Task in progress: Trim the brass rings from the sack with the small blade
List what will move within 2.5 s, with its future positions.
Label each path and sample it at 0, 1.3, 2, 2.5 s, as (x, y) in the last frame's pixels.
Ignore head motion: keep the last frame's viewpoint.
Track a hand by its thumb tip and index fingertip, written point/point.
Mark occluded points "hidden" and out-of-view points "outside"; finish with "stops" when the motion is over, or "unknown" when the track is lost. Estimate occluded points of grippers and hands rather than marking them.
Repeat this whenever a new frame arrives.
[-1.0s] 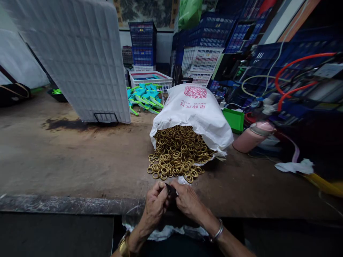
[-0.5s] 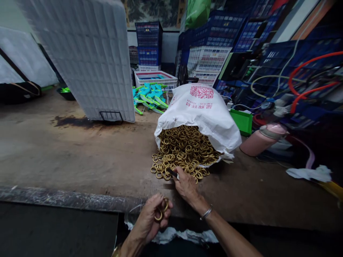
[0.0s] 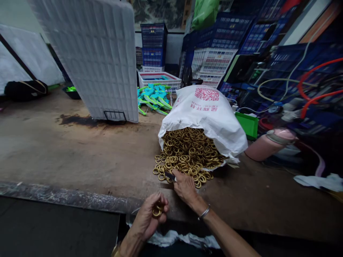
small dark blade: (170, 176) (182, 186) (181, 188) (181, 192)
small bunch of brass rings: (157, 211) (169, 195) stops
left hand: (160, 192)/(162, 201) (172, 194)/(173, 197) (170, 196)/(170, 202) (167, 194)/(167, 201)
right hand: (177, 180)/(172, 177) (173, 188)/(175, 193) (173, 191)/(173, 198) (175, 191)/(174, 196)

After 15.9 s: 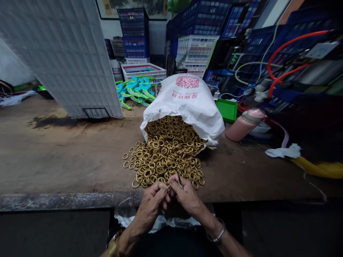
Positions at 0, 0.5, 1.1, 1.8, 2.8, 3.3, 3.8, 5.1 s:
small dark blade: (180, 181) (169, 195) (169, 195) (167, 195) (179, 187) (177, 185) (170, 194) (177, 192)
brass ring: (168, 187) (161, 189) hidden hidden hidden hidden hidden hidden
brass ring: hidden hidden hidden (145, 197) (167, 184) (168, 189) hidden hidden
left hand: (166, 187)/(168, 196) (166, 189)/(165, 194) (164, 194)/(163, 202) (145, 192)/(147, 192) (167, 185)/(167, 191) (167, 187)/(168, 198) (165, 189)/(164, 195) (162, 195)/(163, 191)
right hand: (171, 179)/(170, 186) (179, 201)/(170, 194) (178, 202)/(170, 196) (173, 199)/(167, 187) (171, 183)/(172, 186) (168, 181)/(170, 191) (178, 200)/(170, 195) (170, 192)/(173, 196)

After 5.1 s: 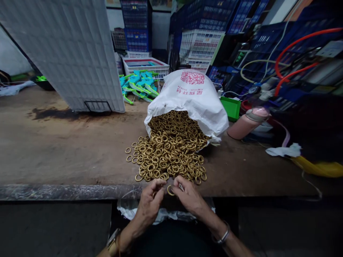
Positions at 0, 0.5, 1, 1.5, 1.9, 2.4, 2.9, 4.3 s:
small dark blade: (181, 186) (181, 179) (179, 186) (175, 191) (168, 194) (177, 181) (161, 182) (174, 187)
brass ring: (171, 190) (172, 194) (168, 189) (166, 187) (166, 197) (166, 211) hidden hidden
small bunch of brass rings: hidden hidden hidden hidden hidden hidden (147, 209) (165, 189)
left hand: (166, 188)/(167, 185) (170, 196)/(175, 193) (169, 189)/(168, 196) (166, 188)/(166, 192) (166, 189)/(166, 190) (163, 207)/(165, 213) (154, 193)/(155, 195) (164, 187)/(163, 193)
right hand: (174, 186)/(176, 189) (169, 188)/(174, 190) (169, 184)/(172, 194) (175, 192)/(170, 192) (179, 198)/(171, 193) (185, 186)/(178, 182) (170, 186)/(164, 174) (171, 185)/(168, 190)

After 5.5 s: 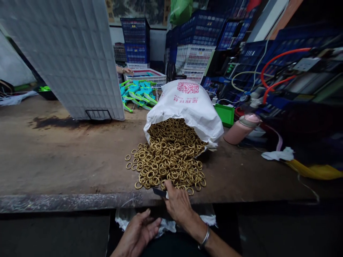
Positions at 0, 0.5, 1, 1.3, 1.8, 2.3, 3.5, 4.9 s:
small dark blade: (160, 193) (175, 188) (175, 194) (177, 194) (171, 209) (183, 194) (185, 180) (179, 181)
brass ring: hidden hidden hidden hidden hidden (167, 208) (173, 184) (168, 186)
left hand: (152, 209)/(149, 213) (158, 202)/(155, 200) (166, 197)/(164, 207) (166, 195)/(166, 200) (170, 204)/(169, 213) (167, 200)/(169, 204) (175, 184)/(175, 189) (166, 184)/(166, 189)
right hand: (171, 197)/(165, 185) (166, 192)/(167, 193) (165, 191)/(168, 195) (172, 193)/(171, 198) (185, 213)/(175, 201) (187, 198)/(184, 186) (175, 179)/(179, 190) (170, 181)/(169, 192)

